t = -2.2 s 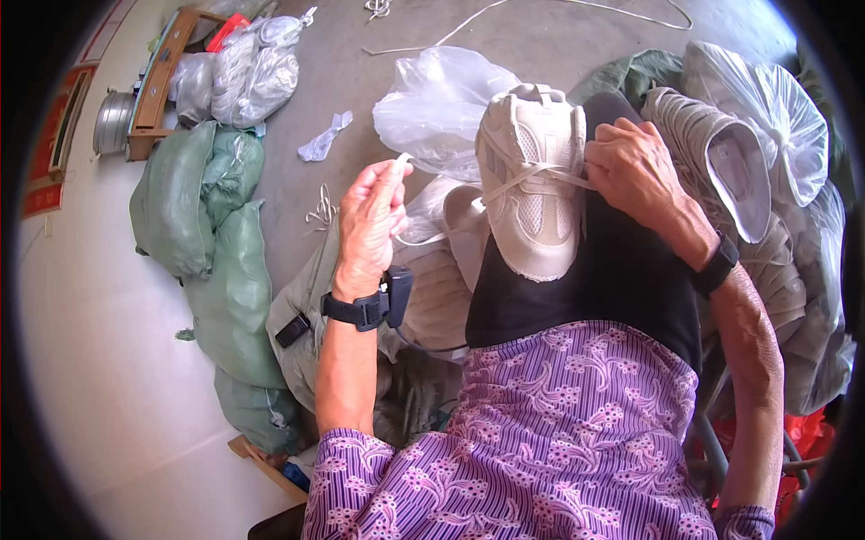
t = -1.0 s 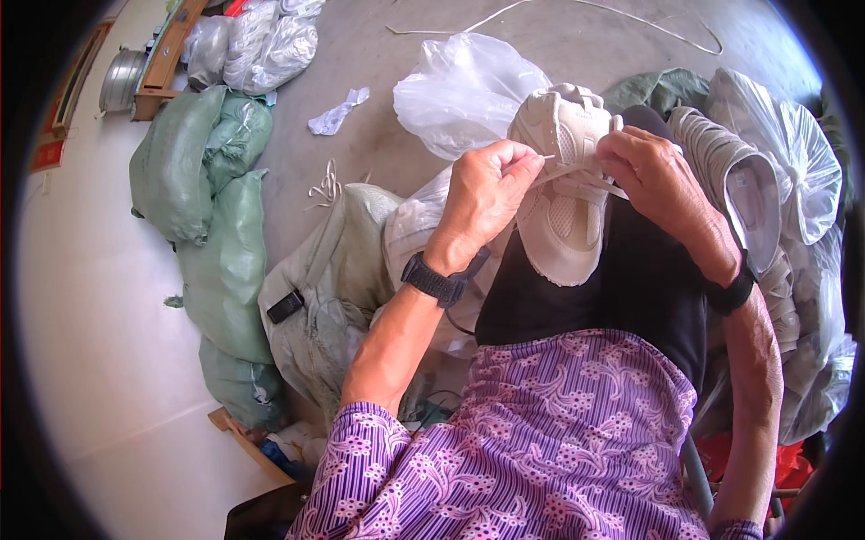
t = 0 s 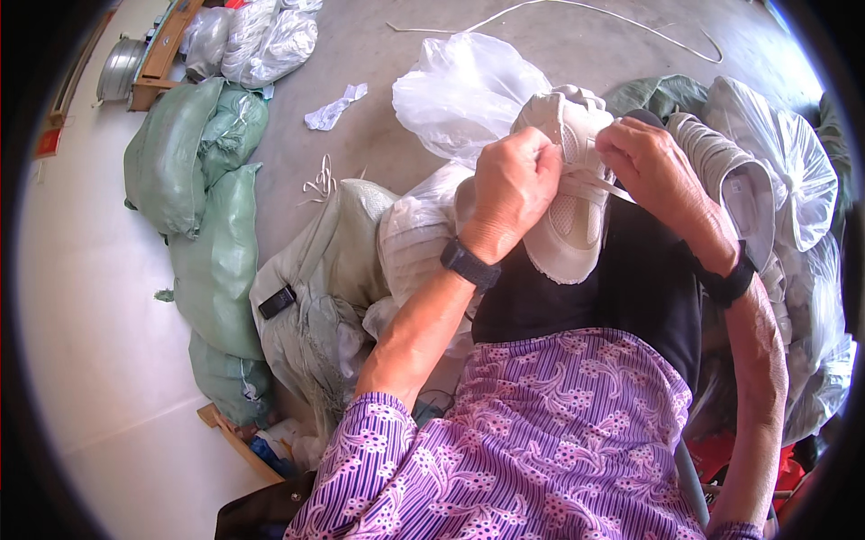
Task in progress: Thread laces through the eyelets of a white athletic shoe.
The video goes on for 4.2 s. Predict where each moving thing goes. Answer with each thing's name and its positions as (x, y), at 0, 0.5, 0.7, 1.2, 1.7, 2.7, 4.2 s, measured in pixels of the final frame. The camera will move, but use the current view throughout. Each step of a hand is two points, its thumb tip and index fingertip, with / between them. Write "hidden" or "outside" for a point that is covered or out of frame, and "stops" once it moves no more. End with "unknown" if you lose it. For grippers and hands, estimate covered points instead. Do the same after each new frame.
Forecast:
white shoelace: (577, 177) (565, 174) (568, 177) (582, 175) (605, 195) (573, 153) (576, 165)
left hand: (557, 148)/(546, 153) (550, 149)/(551, 157) (553, 148)/(554, 160) (553, 127)/(546, 127) (597, 160)/(601, 167) (396, 90)/(387, 88) (550, 134)/(557, 116)
right hand: (612, 151)/(609, 147) (568, 147)/(557, 141) (580, 151)/(577, 147) (660, 135)/(662, 130) (622, 177)/(623, 177) (688, 151)/(690, 149) (614, 163)/(616, 155)

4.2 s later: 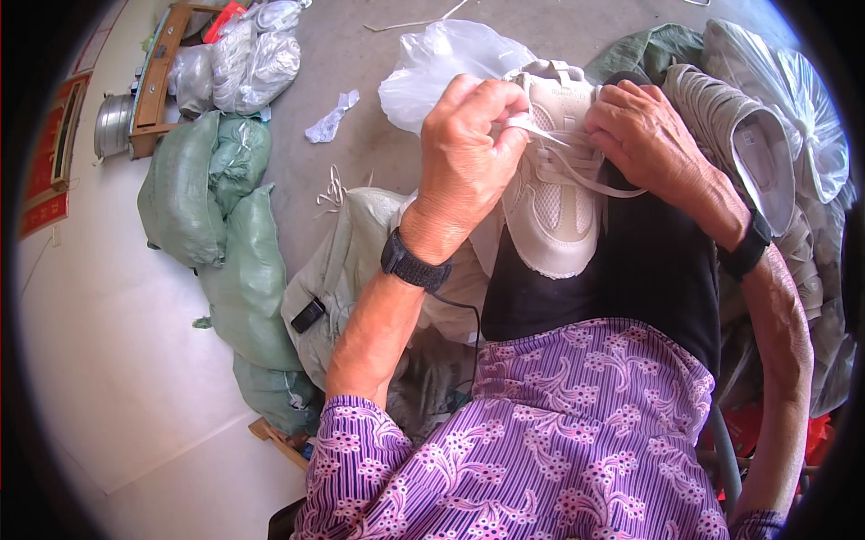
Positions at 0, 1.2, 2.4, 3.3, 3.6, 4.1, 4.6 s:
white shoelace: (560, 146) (572, 139) (575, 136) (559, 130) (605, 153) (615, 114) (591, 121)
left hand: (523, 119)/(524, 98) (550, 127)/(541, 131) (559, 143)/(556, 136) (605, 171)/(596, 166) (609, 162)/(599, 161) (620, 142)/(614, 146) (563, 111)/(559, 104)
right hand: (604, 135)/(605, 126) (710, 108)/(714, 107) (600, 159)/(606, 146) (580, 126)/(582, 118) (569, 104)/(569, 98) unknown

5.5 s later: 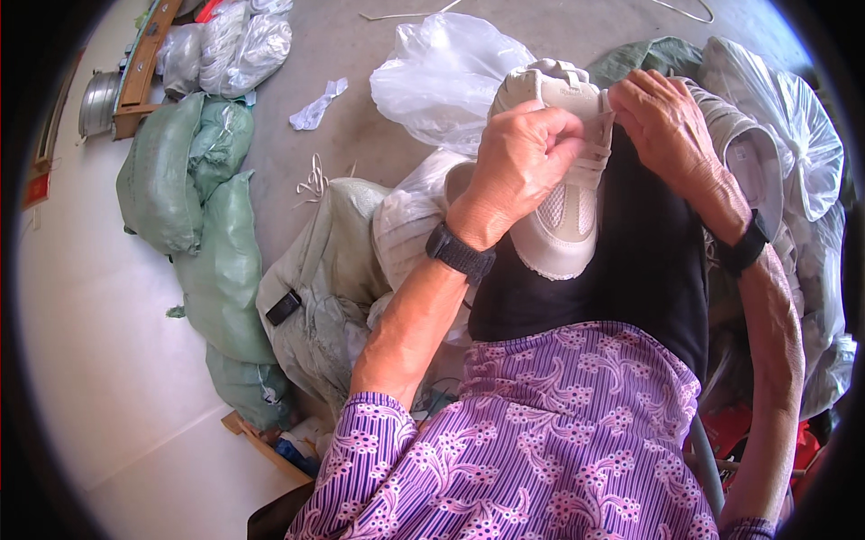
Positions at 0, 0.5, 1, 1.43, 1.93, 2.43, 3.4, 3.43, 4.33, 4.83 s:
white shoelace: (589, 151) (577, 130) (572, 142) (629, 146) (560, 130) (564, 131) (571, 140) stops
left hand: (577, 146)/(574, 134) (564, 113)/(561, 112) (584, 90)/(581, 83) (616, 147)/(612, 125) (419, 37)/(443, 39) (139, 137)/(146, 124) (188, 248)/(193, 235) (193, 245)/(198, 233) (383, 141)/(400, 140) (439, 135)/(456, 141)
right hand: (621, 111)/(620, 104) (629, 103)/(623, 91) (603, 139)/(603, 137) (755, 133)/(732, 114) (815, 231)/(809, 210) (830, 291)/(832, 275) (657, 116)/(633, 100) (656, 118)/(632, 100) (629, 142)/(638, 141) (629, 143)/(634, 140)

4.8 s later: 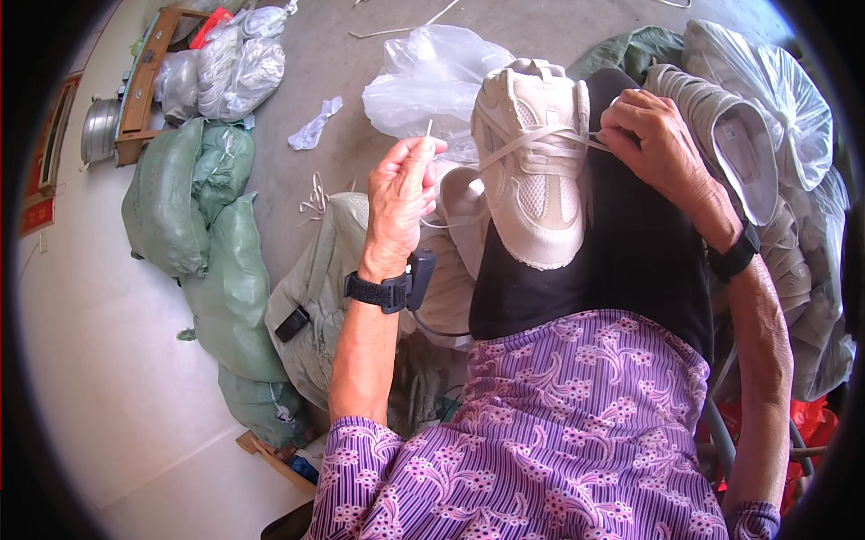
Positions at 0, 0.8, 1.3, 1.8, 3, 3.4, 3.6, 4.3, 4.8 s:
white shoelace: (546, 135) (546, 135) (545, 134) (549, 135) (546, 135) (542, 125) (536, 121) (557, 137) (544, 123)
left hand: (425, 141)/(442, 146) (500, 127)/(505, 147) (503, 127)/(499, 146) (517, 114)/(505, 129) (387, 99)/(414, 90) (332, 84)/(341, 68) (351, 80)/(360, 67) (537, 110)/(527, 103) (496, 96)/(487, 106)
right hand: (611, 131)/(616, 127) (597, 129)/(604, 129) (597, 128)/(603, 128) (597, 127)/(606, 126) (631, 79)/(631, 77) (603, 90)/(594, 74) (575, 112)/(566, 100) (581, 104)/(581, 97) (724, 108)/(727, 109)

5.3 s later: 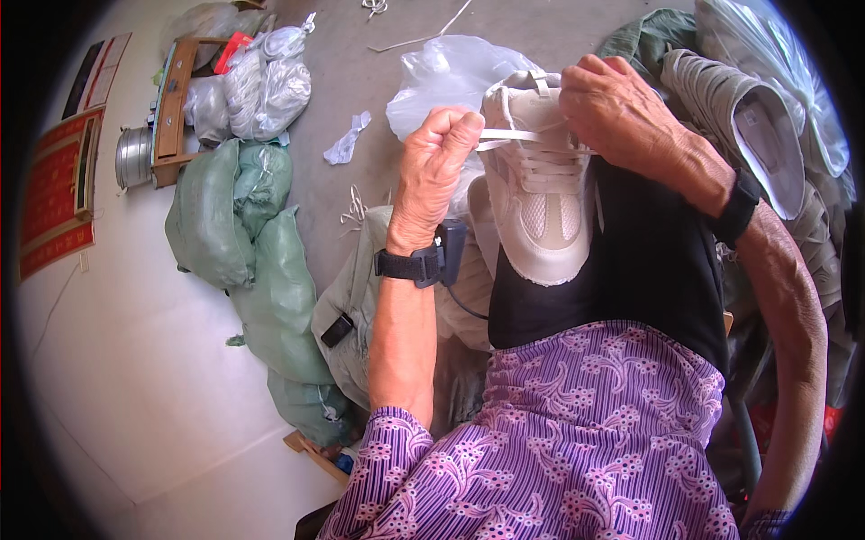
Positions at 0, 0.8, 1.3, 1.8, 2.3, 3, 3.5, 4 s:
white shoelace: (541, 140) (561, 137) (558, 132) (588, 141) (592, 103) (589, 98) (585, 108) (578, 130)
left hand: (471, 120)/(482, 124) (532, 140)/(528, 132) (524, 133)/(523, 130) (568, 131)/(570, 129) (573, 135)/(583, 135) (572, 132)/(571, 133) (581, 123)/(573, 132) (558, 121)/(560, 121)
right hand: (577, 119)/(573, 109) (669, 97)/(670, 94) (669, 78)/(673, 80) (650, 94)/(655, 84) (610, 142)/(610, 139) (611, 143)/(609, 136) (605, 130)/(586, 101) (602, 134)/(590, 108)

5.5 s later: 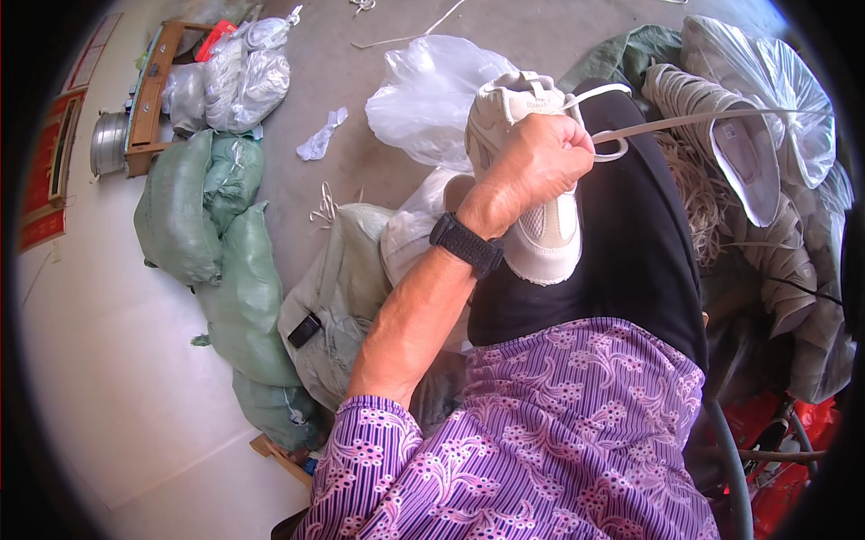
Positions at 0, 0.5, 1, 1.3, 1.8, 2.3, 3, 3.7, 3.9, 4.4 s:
white shoelace: (597, 138) (580, 123) (535, 138) (512, 136) (484, 131) (490, 131) (521, 138) (550, 142) (546, 142) (531, 140)
left hand: (588, 158)/(589, 160) (560, 111)/(550, 96) (513, 81)/(519, 83) (467, 99)/(475, 94) (400, 117)/(413, 106) (328, 140)/(337, 127) (420, 113)/(430, 107) (522, 123)/(520, 119) (524, 127)/(522, 124) (491, 114)/(507, 116)

